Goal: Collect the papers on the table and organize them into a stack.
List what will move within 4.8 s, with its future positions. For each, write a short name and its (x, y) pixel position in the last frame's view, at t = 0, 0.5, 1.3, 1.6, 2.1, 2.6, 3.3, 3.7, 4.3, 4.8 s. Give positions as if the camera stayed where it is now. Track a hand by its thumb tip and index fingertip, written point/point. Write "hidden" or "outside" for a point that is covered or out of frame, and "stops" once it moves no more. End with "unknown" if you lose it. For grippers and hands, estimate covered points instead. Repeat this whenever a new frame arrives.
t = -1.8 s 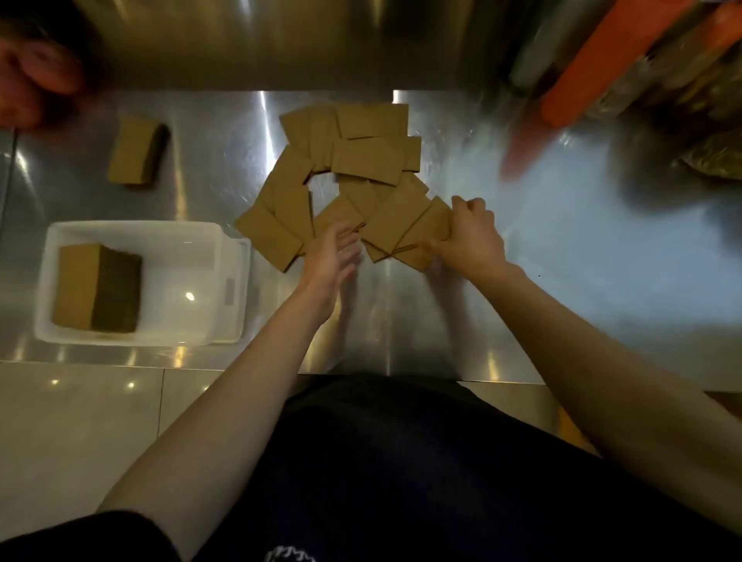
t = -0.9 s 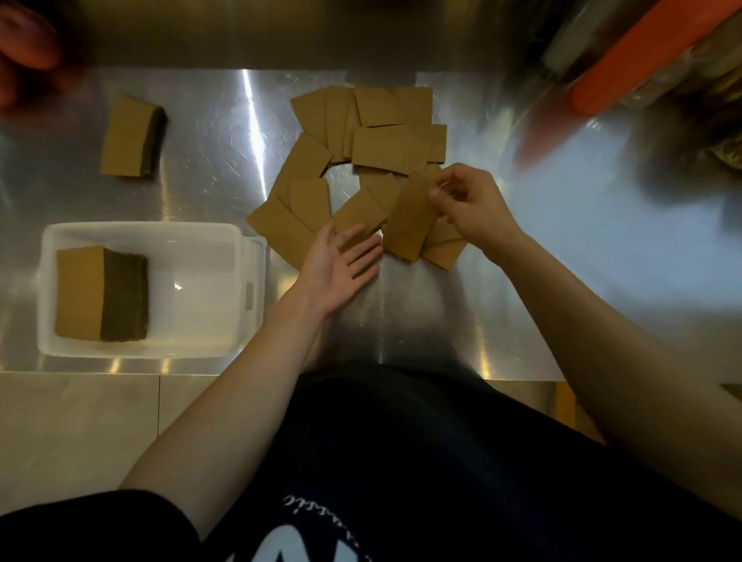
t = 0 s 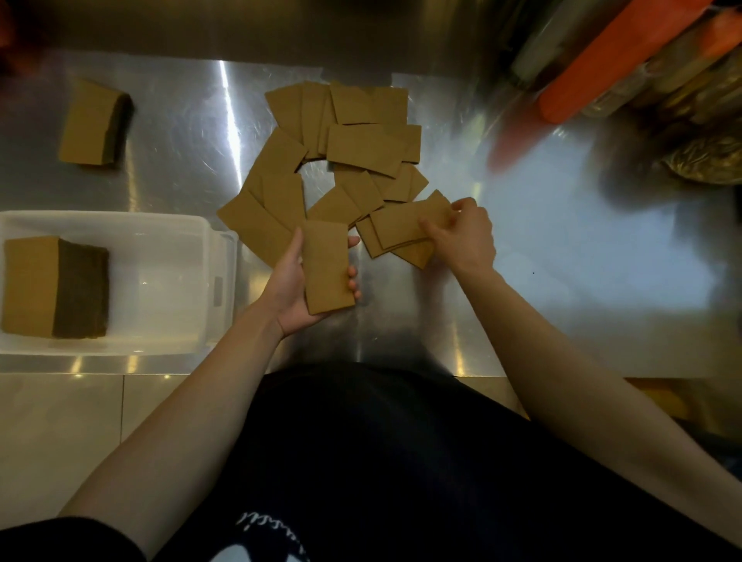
brown paper cup sleeve: (327, 267) (324, 278) (312, 281) (312, 278) (316, 280) (305, 284) (318, 276) hidden hidden hidden
brown paper cup sleeve: (410, 220) (416, 220) (394, 241) (393, 240) (428, 241) (431, 242) (365, 251) (335, 269) (322, 285) (290, 296)
left hand: (308, 227)/(362, 246) (308, 236)/(355, 257) (287, 235)/(342, 256) (288, 234)/(343, 254) (292, 232)/(346, 255) (279, 239)/(334, 258) (299, 228)/(349, 237) (304, 232)/(358, 246) (295, 239)/(340, 249) (251, 248)/(301, 261)
right hand: (421, 219)/(450, 211) (433, 222)/(454, 216) (402, 237)/(431, 214) (404, 233)/(428, 219) (441, 233)/(445, 219) (437, 236)/(457, 209) (369, 236)/(359, 213) (336, 250)/(327, 215) (341, 243)/(340, 218) (333, 230)/(334, 203)

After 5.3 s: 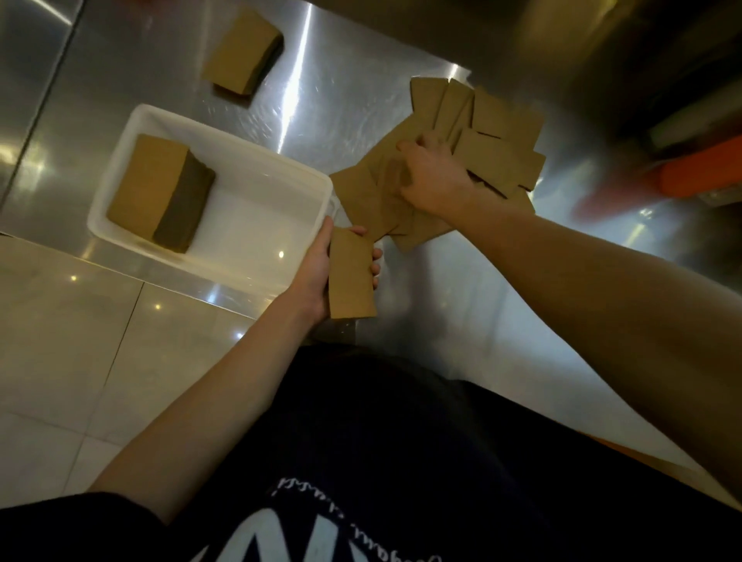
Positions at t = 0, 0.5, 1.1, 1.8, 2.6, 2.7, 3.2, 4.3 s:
brown paper cup sleeve: (351, 273) (339, 263) (342, 269) (340, 277) (338, 272) (341, 272) (342, 270) hidden
brown paper cup sleeve: (397, 197) (395, 195) (386, 182) (369, 216) (399, 167) (403, 169) (406, 170) (390, 253)
brown paper cup sleeve: (391, 145) (391, 145) (391, 145) (391, 145) (391, 145) (390, 158) (389, 162) hidden
left hand: (334, 216)/(367, 237) (323, 207)/(355, 228) (321, 213)/(358, 228) (318, 223)/(354, 236) (318, 218)/(356, 230) (320, 218)/(357, 230) (322, 215)/(359, 229) (355, 206)/(402, 239)
right hand: (400, 187)/(405, 155) (391, 205)/(412, 160) (382, 165)/(380, 131) (362, 217)/(369, 180) (406, 154)/(429, 117) (405, 158)/(427, 117) (409, 158)/(431, 122) (399, 235)/(402, 200)

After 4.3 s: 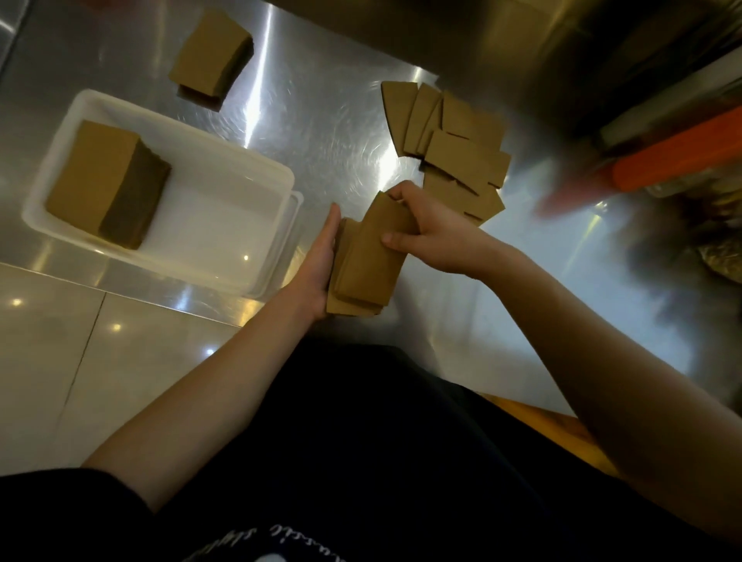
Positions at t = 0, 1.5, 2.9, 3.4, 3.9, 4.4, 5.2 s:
brown paper cup sleeve: (374, 250) (355, 269) (353, 261) (354, 260) (357, 260) (366, 257) hidden
brown paper cup sleeve: (401, 220) (401, 220) (427, 215) (421, 220) (436, 224) (454, 214) (380, 258)
left hand: (336, 206)/(384, 237) (340, 204)/(361, 228) (347, 197)/(374, 218) (344, 196)/(371, 217) (351, 196)/(376, 218) (359, 193)/(387, 218) (377, 201)/(403, 220)
right hand: (382, 232)/(384, 198) (387, 246)/(385, 231) (432, 207)/(463, 191) (423, 215)/(465, 192) (448, 214)/(466, 196) (458, 200)/(464, 184) (381, 230)/(386, 194)

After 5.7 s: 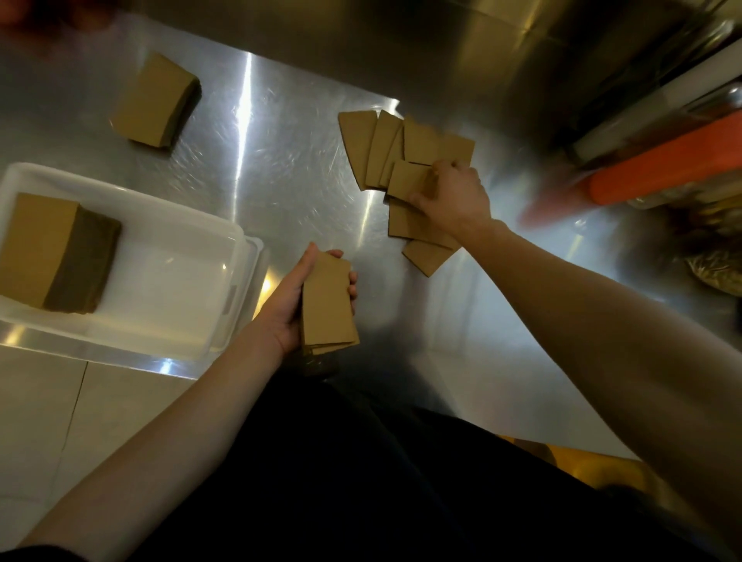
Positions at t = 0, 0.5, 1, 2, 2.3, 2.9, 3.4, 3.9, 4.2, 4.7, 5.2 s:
brown paper cup sleeve: (417, 184) (423, 205) (450, 233) (451, 246) (434, 244) (426, 261) (408, 261) (401, 267) (421, 288) (435, 307) (432, 250)
right hand: (409, 194)/(434, 182) (425, 203)/(432, 199) (453, 222)/(446, 213) (430, 236)/(442, 202) (419, 242)/(436, 215) (411, 256)/(420, 242) (392, 263)/(375, 220) (387, 268)/(373, 227) (409, 271)/(413, 250) (441, 289)/(450, 278) (436, 243)/(468, 227)

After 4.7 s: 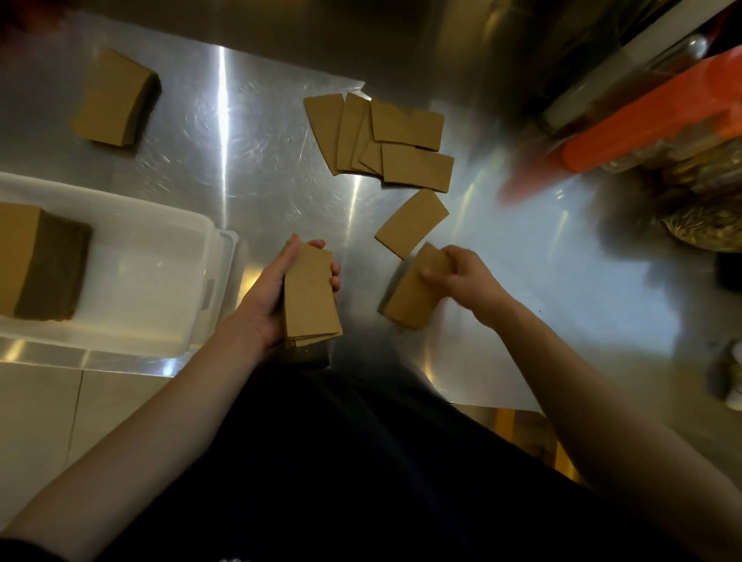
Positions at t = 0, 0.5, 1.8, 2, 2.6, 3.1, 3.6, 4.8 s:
brown paper cup sleeve: (416, 286) (410, 231) (338, 266) (333, 276) (325, 266) (323, 265) (318, 258) (314, 250)
brown paper cup sleeve: (417, 168) (417, 168) (417, 168) (417, 168) (417, 168) (417, 168) (417, 168) (427, 208)
left hand: (307, 238)/(328, 248) (300, 237)/(322, 246) (320, 223)/(348, 240) (326, 226)/(352, 242) (303, 210)/(335, 224) (303, 225)/(324, 225) (301, 214)/(331, 221) (291, 208)/(318, 205)
right hand: (420, 268)/(430, 256) (413, 223)/(444, 205) (336, 250)/(336, 200) (329, 256)/(330, 206) (311, 323)/(313, 255) (322, 301)/(323, 259) (361, 211)/(361, 194) (423, 188)/(419, 168)

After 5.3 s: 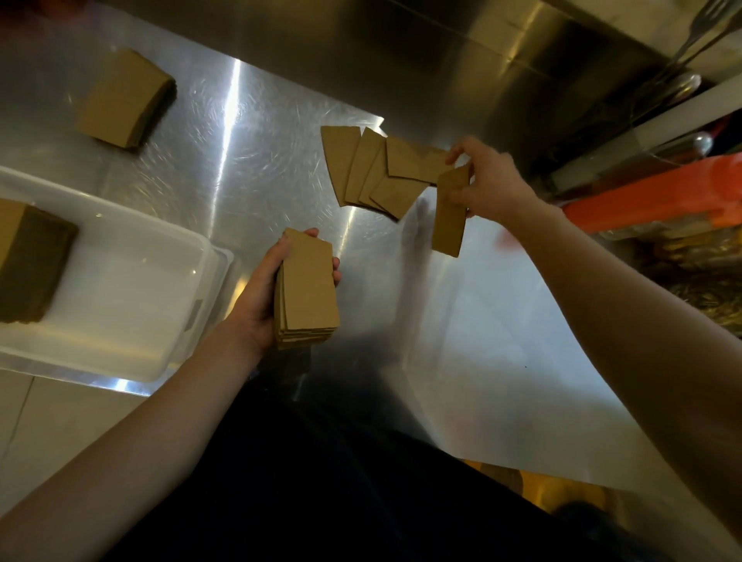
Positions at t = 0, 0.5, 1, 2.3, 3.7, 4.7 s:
brown paper cup sleeve: (310, 282) (308, 282) (308, 281) (307, 280) (300, 285) (291, 278)
brown paper cup sleeve: (451, 211) (447, 238) (442, 191) (455, 172) (408, 193) (392, 182)
brown paper cup sleeve: (417, 161) (417, 161) (415, 159) (454, 168) hidden hidden
left hand: (292, 237)/(318, 236) (290, 239)/(317, 238) (290, 236)/(317, 235) (292, 234)/(319, 236) (288, 239)/(312, 240) (277, 231)/(303, 233)
right hand: (445, 190)/(449, 160) (418, 209)/(429, 186) (435, 180)/(426, 163) (469, 152)/(466, 142) (427, 190)/(441, 165) (407, 174)/(415, 147)

